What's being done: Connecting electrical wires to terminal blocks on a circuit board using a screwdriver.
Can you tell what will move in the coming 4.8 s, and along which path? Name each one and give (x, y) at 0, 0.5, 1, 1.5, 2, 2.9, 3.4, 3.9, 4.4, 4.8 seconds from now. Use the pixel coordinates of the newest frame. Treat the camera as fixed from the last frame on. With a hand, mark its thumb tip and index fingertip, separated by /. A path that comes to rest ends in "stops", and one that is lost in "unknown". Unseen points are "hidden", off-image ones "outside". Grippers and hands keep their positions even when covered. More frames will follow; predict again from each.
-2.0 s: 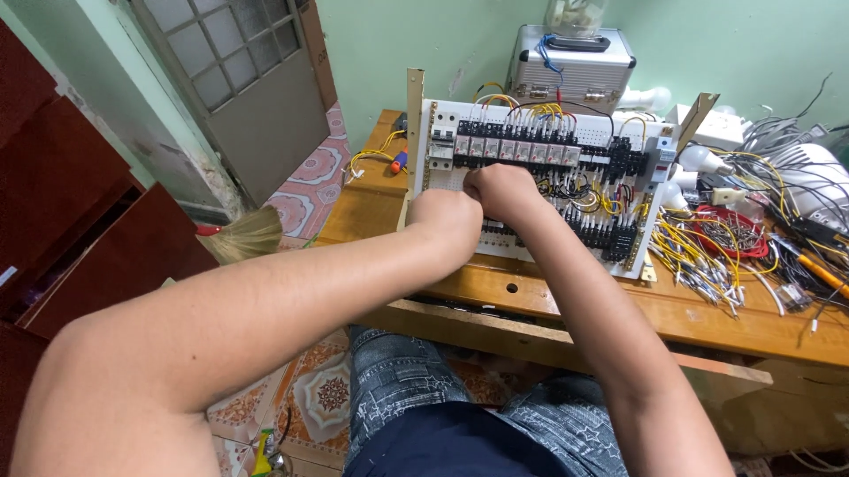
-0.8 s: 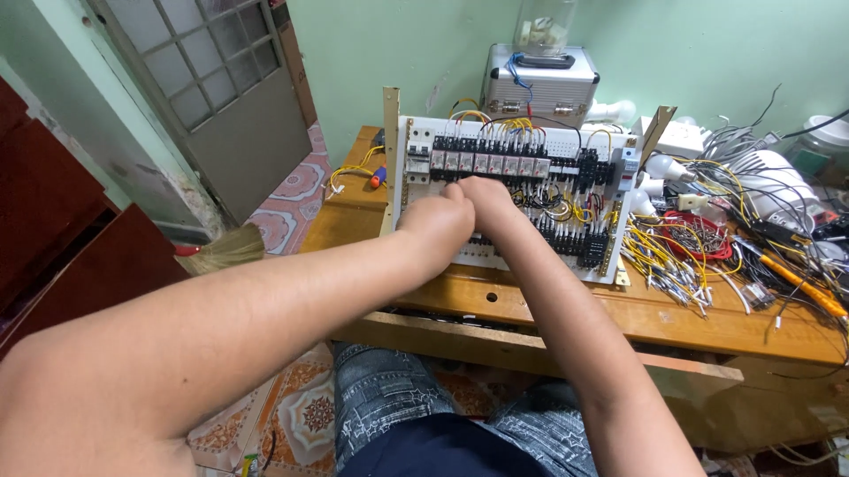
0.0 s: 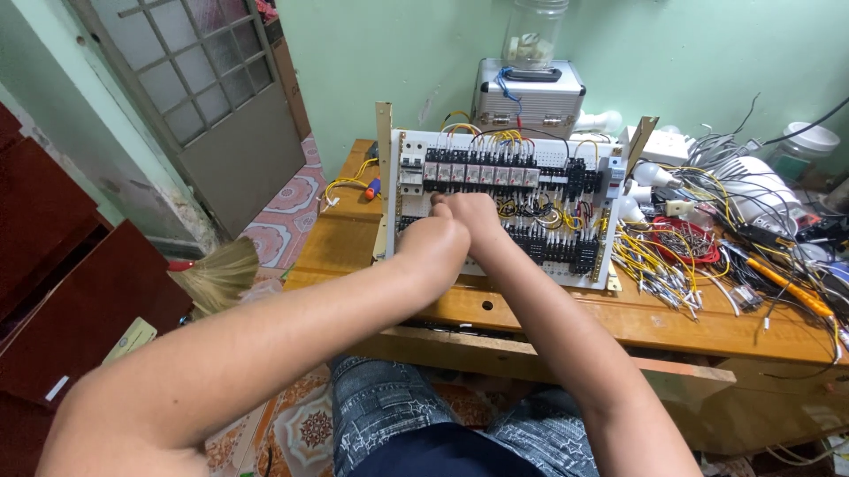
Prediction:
orange and blue screwdriver: hidden (431, 236) (397, 231) (401, 226) (429, 209) hidden hidden hidden (395, 288) (368, 338)
short blue wire with white ends: hidden (450, 208) (443, 237) (443, 237) hidden hidden hidden hidden (452, 211) (514, 275)
left hand: (445, 245)/(441, 244) (431, 239)/(426, 230) (400, 233)/(393, 227) (403, 228)/(396, 222) (428, 208)/(432, 202) (464, 181)/(481, 172) (466, 181)/(478, 141) (454, 196)/(457, 155) (386, 296)/(375, 277) (368, 339)/(362, 327)
right hand: (447, 216)/(445, 213) (447, 231)/(441, 225) (484, 228)/(475, 230) (469, 245)/(465, 238) (448, 210)/(455, 204) (456, 208)/(458, 206) (455, 204)/(461, 200) (453, 206)/(457, 196) (452, 205)/(458, 207) (492, 230)/(490, 237)

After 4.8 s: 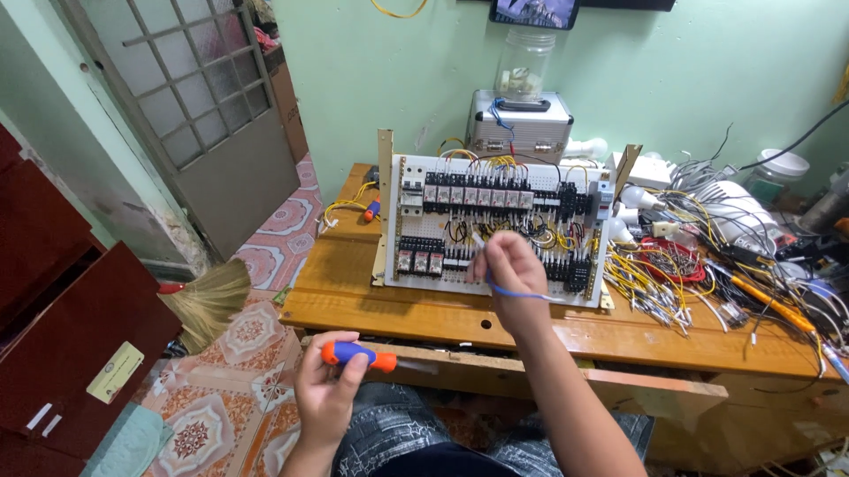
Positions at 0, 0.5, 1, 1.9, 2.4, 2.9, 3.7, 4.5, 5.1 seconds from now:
orange and blue screwdriver: (365, 358) (424, 397) (408, 393) (406, 405) (394, 398) (407, 380) (391, 375) (414, 244) (429, 221)
short blue wire with white ends: (508, 291) (498, 413) (468, 395) (470, 418) (464, 383) (459, 367) hidden hidden hidden
left hand: (366, 359)/(360, 346) (454, 396)/(457, 390) (436, 382)/(434, 389) (441, 397)/(438, 401) (425, 385)/(422, 388) (416, 353)/(422, 354) (399, 341)/(407, 328) (428, 246)/(408, 229) (442, 220)/(425, 210)
right hand: (485, 250)/(483, 257) (464, 381)/(461, 368) (455, 410)/(452, 405) (469, 454)/(471, 451) (466, 393)/(475, 392) (474, 388)/(479, 384) (679, 275)/(675, 278) (485, 253)/(487, 252) (449, 242)/(458, 244)

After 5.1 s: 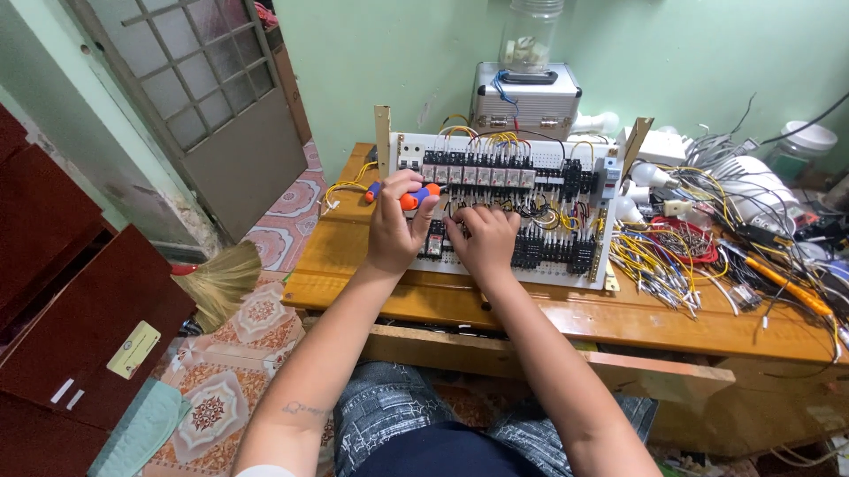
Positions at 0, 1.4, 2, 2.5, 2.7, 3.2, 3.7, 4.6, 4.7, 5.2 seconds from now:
orange and blue screwdriver: (422, 196) (456, 200) hidden hidden hidden (419, 215) (431, 240) (437, 239) hidden hidden
left hand: (435, 195)/(417, 185) (467, 195)/(464, 171) (466, 202)/(468, 180) (466, 186)/(458, 146) (455, 184)/(461, 127) (433, 217)/(427, 182) (435, 240)/(438, 226) (450, 262)/(448, 235) (449, 258)/(440, 235) (449, 248)/(440, 231)
right hand: (448, 219)/(456, 221) (453, 220)/(462, 223) (461, 217)/(466, 227) (457, 223)/(462, 224) (453, 221)/(459, 222) (465, 221)/(460, 221) (452, 213)/(447, 204) (453, 214)/(452, 215) stops

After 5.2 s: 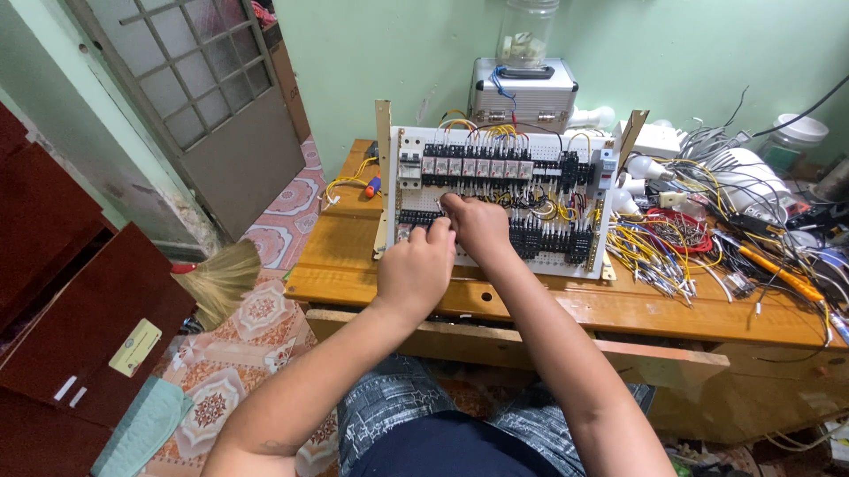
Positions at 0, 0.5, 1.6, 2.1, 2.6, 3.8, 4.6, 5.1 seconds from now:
orange and blue screwdriver: hidden hidden hidden hidden hidden hidden (461, 332) (435, 323)
short black wire with white ends: hidden hidden hidden hidden hidden (451, 197) (497, 310) (486, 310)
left hand: (450, 241)/(441, 224) (441, 231)/(436, 212) (431, 241)/(428, 245) (431, 223)/(423, 223) (419, 225)/(414, 223) (447, 230)/(441, 200) (488, 329)/(485, 298) (461, 311)/(461, 309)
right hand: (450, 212)/(448, 208) (450, 211)/(448, 208) (449, 207)/(448, 208) (448, 208)/(446, 206) (449, 205)/(446, 204) (455, 191)/(449, 184) (508, 306)/(507, 302) (511, 314)/(508, 314)

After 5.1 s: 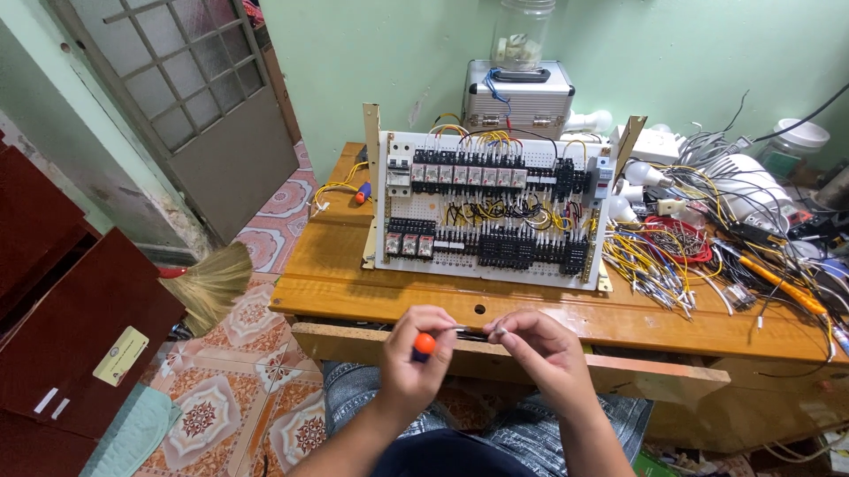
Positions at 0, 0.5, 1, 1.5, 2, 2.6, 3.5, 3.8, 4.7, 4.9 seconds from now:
orange and blue screwdriver: (423, 347) (432, 371) (437, 379) (433, 367) (437, 366) (442, 364) (419, 350) (411, 342) (415, 210) (423, 200)
short black wire with white ends: (478, 333) (474, 341) (488, 334) (475, 333) (482, 327) (492, 312) hidden hidden hidden hidden
left hand: (451, 334)/(451, 332) (432, 307)/(442, 320) (431, 313)/(441, 314) (426, 317)/(437, 319) (429, 320)/(441, 319) (433, 313)/(450, 316) (430, 300)/(432, 294) (421, 312)/(423, 289) (442, 210)/(412, 207) (448, 203)/(416, 193)
right hand: (504, 337)/(501, 337) (523, 372)/(515, 372) (547, 344)/(544, 340) (541, 331)/(533, 326) (551, 324)/(545, 312) (560, 313)/(554, 307) (701, 204)/(699, 193) (631, 218)/(629, 213) (456, 234)/(456, 219) (447, 210)/(453, 205)

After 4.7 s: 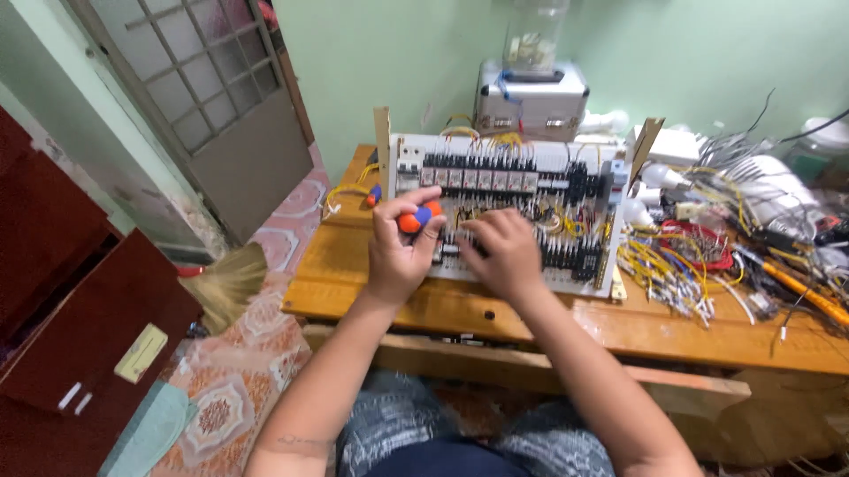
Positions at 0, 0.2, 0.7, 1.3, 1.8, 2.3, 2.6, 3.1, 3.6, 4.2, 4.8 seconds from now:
orange and blue screwdriver: (421, 216) (429, 205) (435, 191) (435, 192) (443, 199) (450, 196) (454, 194) hidden hidden hidden (444, 225)
left hand: (447, 216)/(417, 213) (454, 209)/(421, 199) (453, 199)/(436, 181) (451, 196)/(440, 184) (457, 201)/(448, 192) (456, 212)/(456, 210) (455, 201)/(460, 183) (457, 205)/(463, 188) (478, 191)/(463, 176) (455, 202)/(459, 139) (449, 233)/(450, 190)
right hand: (464, 239)/(464, 224) (455, 214)/(460, 209) (460, 211)/(465, 220) (461, 215)/(464, 219) (461, 216)/(465, 219) (463, 217)/(467, 216) (462, 214)/(466, 218) (464, 212)/(468, 219) (465, 212)/(469, 217) (464, 213)/(467, 220) (461, 220)/(467, 220)

